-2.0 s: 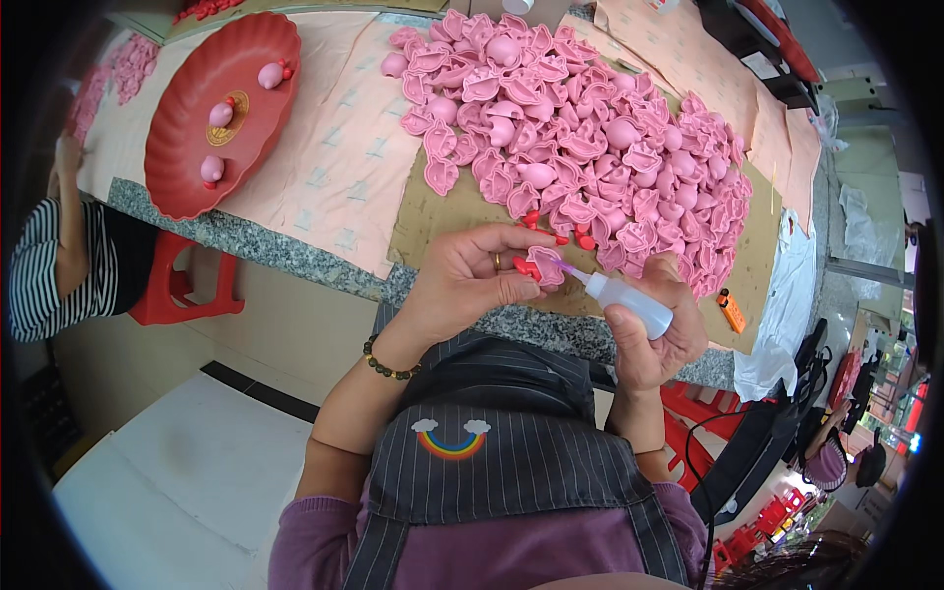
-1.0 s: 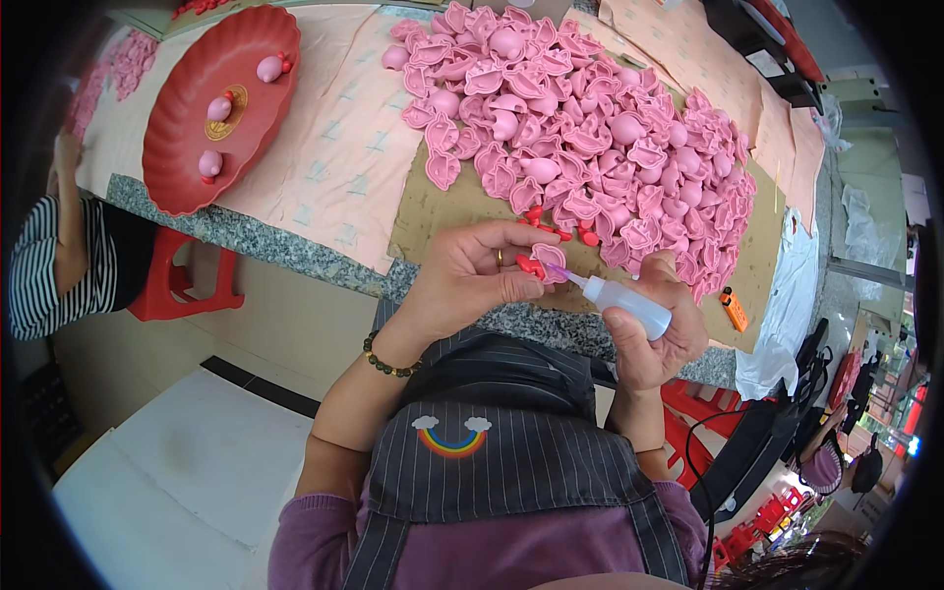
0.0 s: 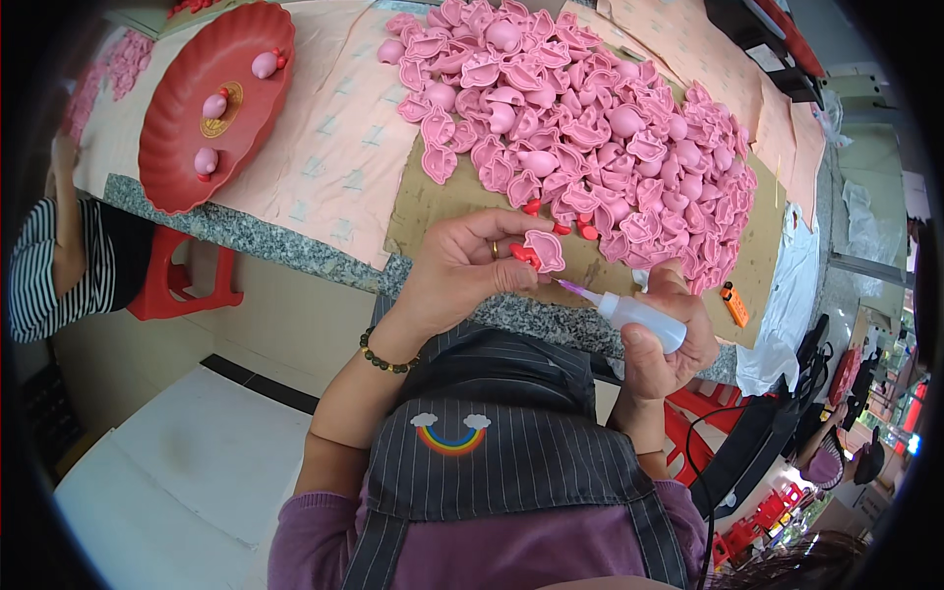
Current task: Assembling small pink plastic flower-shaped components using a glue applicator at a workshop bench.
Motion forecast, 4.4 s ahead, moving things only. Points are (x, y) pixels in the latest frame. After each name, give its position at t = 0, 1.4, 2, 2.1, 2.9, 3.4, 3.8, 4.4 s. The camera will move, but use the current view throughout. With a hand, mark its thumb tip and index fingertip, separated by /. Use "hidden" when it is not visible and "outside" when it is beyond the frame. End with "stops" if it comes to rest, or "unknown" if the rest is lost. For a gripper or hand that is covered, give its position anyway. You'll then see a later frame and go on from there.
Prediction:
glue bottle with purple nozzle: (640, 319) (631, 318) (662, 291) (664, 289) (719, 192) (714, 180) (685, 269) (644, 295)
pink plastic shell with red feet: (540, 252) (546, 258) (532, 253) (534, 251) (526, 244) (531, 239) (589, 230) (576, 244)
rounded pink plastic shell half: hidden hidden hidden hidden (680, 160) (677, 156) (621, 239) (607, 250)
left hand: (533, 271)/(545, 225) (545, 289)/(552, 229) (530, 285)/(536, 224) (532, 284)/(537, 223) (519, 267)/(527, 219) (526, 264)/(534, 215) (578, 248)/(592, 204) (558, 251)/(583, 213)
right hand: (624, 323)/(646, 305) (608, 321)/(632, 304) (634, 301)/(655, 273) (628, 290)/(659, 268) (695, 179)/(696, 174) (686, 165)/(691, 147) (632, 245)/(636, 230) (609, 272)/(623, 243)

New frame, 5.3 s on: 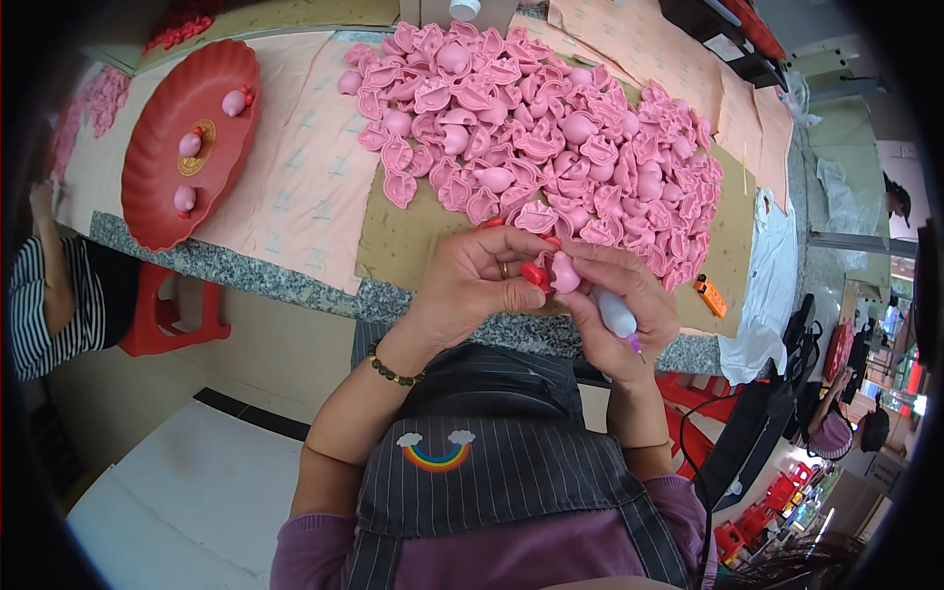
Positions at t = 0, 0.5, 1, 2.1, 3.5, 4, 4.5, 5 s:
glue bottle with purple nozzle: (615, 314) (613, 314) (611, 317) (587, 324) (584, 321) (592, 308) (595, 289) (585, 291)
pink plastic shell with red feet: (546, 271) (546, 270) (547, 272) (539, 297) (538, 285) (546, 281) (546, 281) (533, 276)
rounded pink plastic shell half: (563, 271) (559, 270) (557, 272) (547, 290) (547, 280) (552, 276) (540, 283) (530, 275)
left hand: (539, 293)/(549, 247) (537, 291)/(552, 242) (543, 293)/(550, 248) (530, 305)/(533, 269) (519, 302)/(534, 257) (529, 299)/(536, 259) (540, 301)/(556, 266) (530, 296)/(535, 247)
right hand: (563, 292)/(578, 265) (556, 293)/(575, 265) (558, 292)/(571, 267) (533, 317)/(549, 271) (513, 322)/(549, 265) (539, 306)/(544, 265) (544, 302)/(542, 261) (527, 299)/(539, 262)

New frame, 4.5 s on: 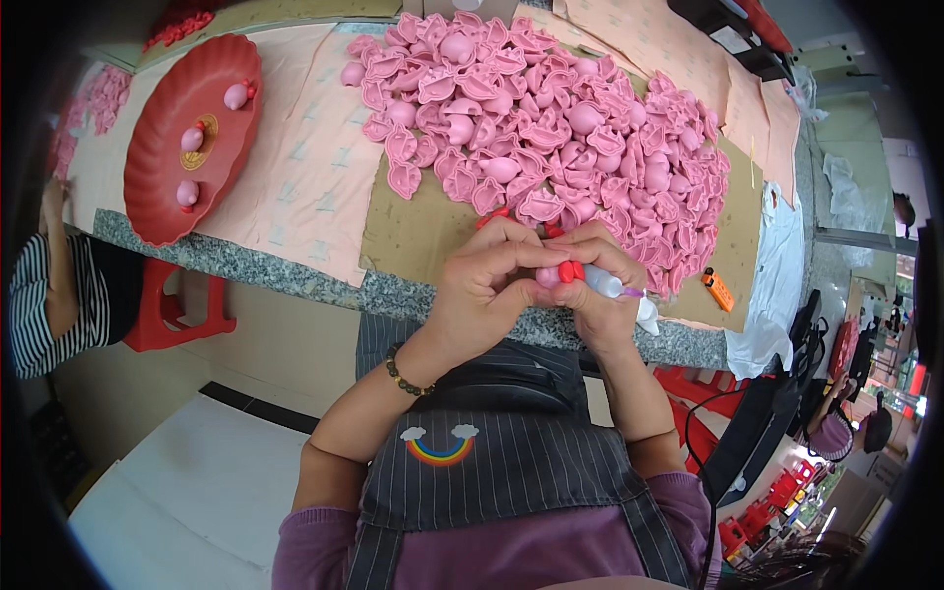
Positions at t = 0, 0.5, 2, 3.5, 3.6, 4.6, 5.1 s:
glue bottle with purple nozzle: (603, 282) (594, 283) (579, 275) (582, 265) (582, 268) (578, 283) (581, 285)
pink plastic shell with red feet: (555, 273) (543, 267) (240, 134) (218, 118) stops
rounded pink plastic shell half: (549, 274) (539, 266) (236, 135) (215, 120) stops
orange lighter: (718, 289) (718, 289) (718, 289) (723, 279) (725, 279) (650, 279) (640, 272)
left hand: (549, 293)/(564, 257) (538, 288)/(544, 238) (252, 147)/(234, 131) (592, 288)/(593, 258) (593, 290)/(592, 259) (590, 302)/(593, 273) (593, 302)/(594, 275)
right hand: (552, 294)/(551, 253) (535, 291)/(548, 254) (544, 284)/(552, 250) (721, 302)/(728, 272) (723, 296)/(733, 270) (675, 290)/(620, 268) (655, 265)/(623, 262)

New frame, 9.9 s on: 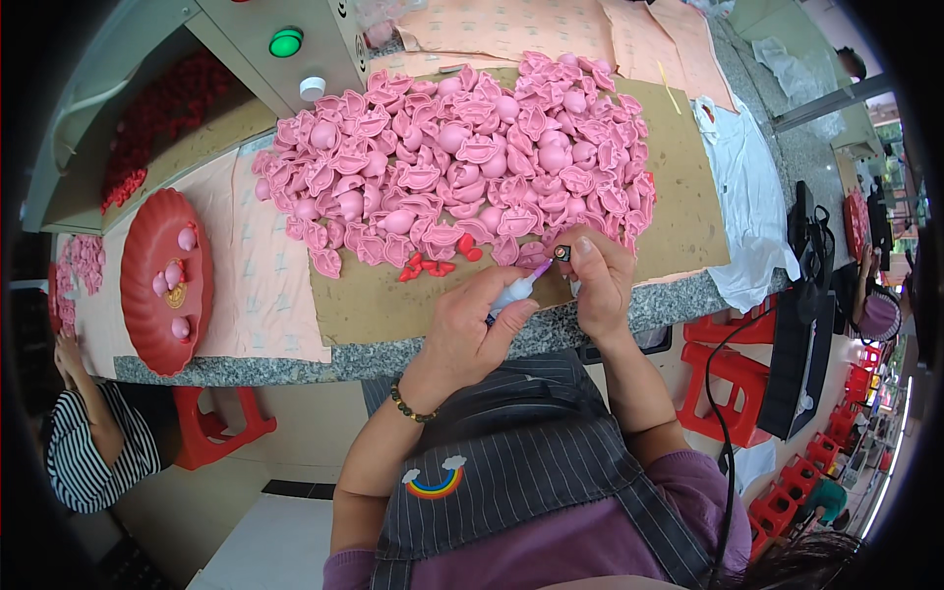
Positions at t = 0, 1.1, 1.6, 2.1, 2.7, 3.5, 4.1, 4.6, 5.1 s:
glue bottle with purple nozzle: (515, 292) (518, 272) (508, 300) (513, 277) (509, 283) (517, 277) (526, 286) (517, 290) (510, 290)
orange lighter: (563, 255) (694, 214) (685, 214) stops
hollow pink plastic shell half: (326, 263) (326, 263) (326, 263) (331, 266) (403, 303) (445, 300) (449, 297) (448, 295) (447, 305)
small red plastic feet piece: (438, 267) (438, 267) (438, 267) (438, 267) (458, 285) (471, 294) (477, 297) (466, 294) (464, 298)
left hand: (531, 304)/(524, 280) (520, 290)/(513, 247) (512, 329)/(482, 267) (344, 266)/(326, 249) (402, 301)/(397, 279) (445, 306)/(444, 281) (449, 305)/(450, 279) (447, 305)/(453, 274) (442, 307)/(454, 287)
right hand: (582, 238)/(553, 254) (676, 196)/(680, 195) (509, 309)/(494, 274) (474, 291)/(476, 277) (465, 292)/(463, 277) (478, 300)/(479, 278) (488, 299)/(487, 281) (475, 296)/(475, 277) (470, 302)/(470, 291)

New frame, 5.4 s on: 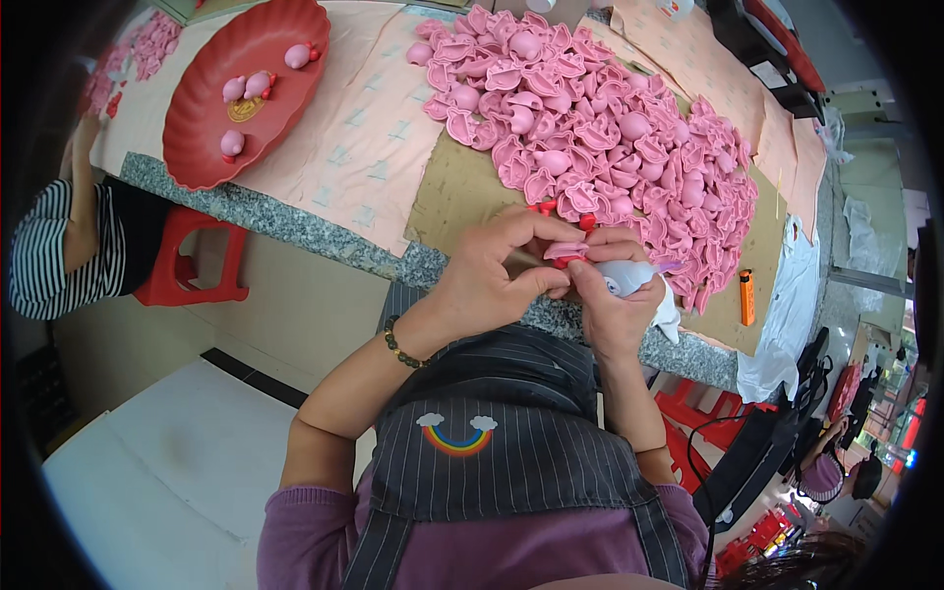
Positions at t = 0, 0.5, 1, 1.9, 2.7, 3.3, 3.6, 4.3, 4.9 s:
glue bottle with purple nozzle: (625, 276) (599, 290) (559, 225) (605, 295) (627, 300) (645, 270) (635, 272) (639, 265) (660, 290)
hollow pink plastic shell half: (565, 251) (537, 264) hidden hidden (587, 282) (557, 252) (563, 253) (549, 242) (552, 241)
small red plastic feet piece: (566, 261) (517, 271) (485, 247) (538, 302) (567, 278) (535, 248) (541, 251) (527, 238) (534, 247)
left hand: (557, 267)/(570, 238) (534, 271)/(547, 250) (478, 314)/(469, 299) (532, 359)/(539, 327) (570, 297)/(583, 244) (544, 261)/(555, 236) (549, 263)/(555, 232) (541, 254)/(552, 216) (545, 262)/(551, 217)
right hand: (573, 260)/(586, 249) (559, 273)/(564, 251) (509, 249)/(520, 221) (531, 300)/(526, 272) (583, 284)/(588, 272) (606, 274)/(614, 233) (593, 271)/(600, 232) (598, 267)/(612, 229) (633, 308)/(659, 274)

